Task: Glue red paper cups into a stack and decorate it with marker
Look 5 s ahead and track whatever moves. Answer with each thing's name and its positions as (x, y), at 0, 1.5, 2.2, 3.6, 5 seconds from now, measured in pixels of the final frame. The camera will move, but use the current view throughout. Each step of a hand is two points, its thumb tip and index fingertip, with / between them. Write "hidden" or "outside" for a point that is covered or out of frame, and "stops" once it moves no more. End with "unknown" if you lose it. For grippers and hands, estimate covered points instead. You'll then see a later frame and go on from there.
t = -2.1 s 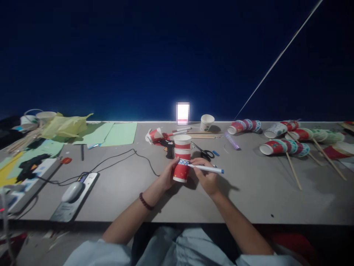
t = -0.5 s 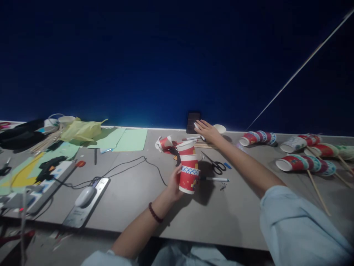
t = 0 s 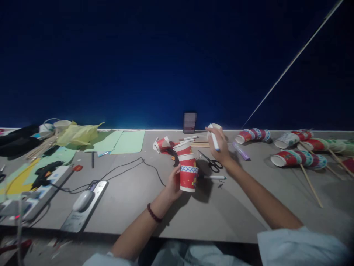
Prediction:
white marker with blue end: (215, 140) (215, 177) stops
right hand: (209, 136)/(204, 131) (204, 176)/(205, 177) (204, 175)/(204, 176) (208, 173)/(208, 174) (207, 174)/(208, 174)

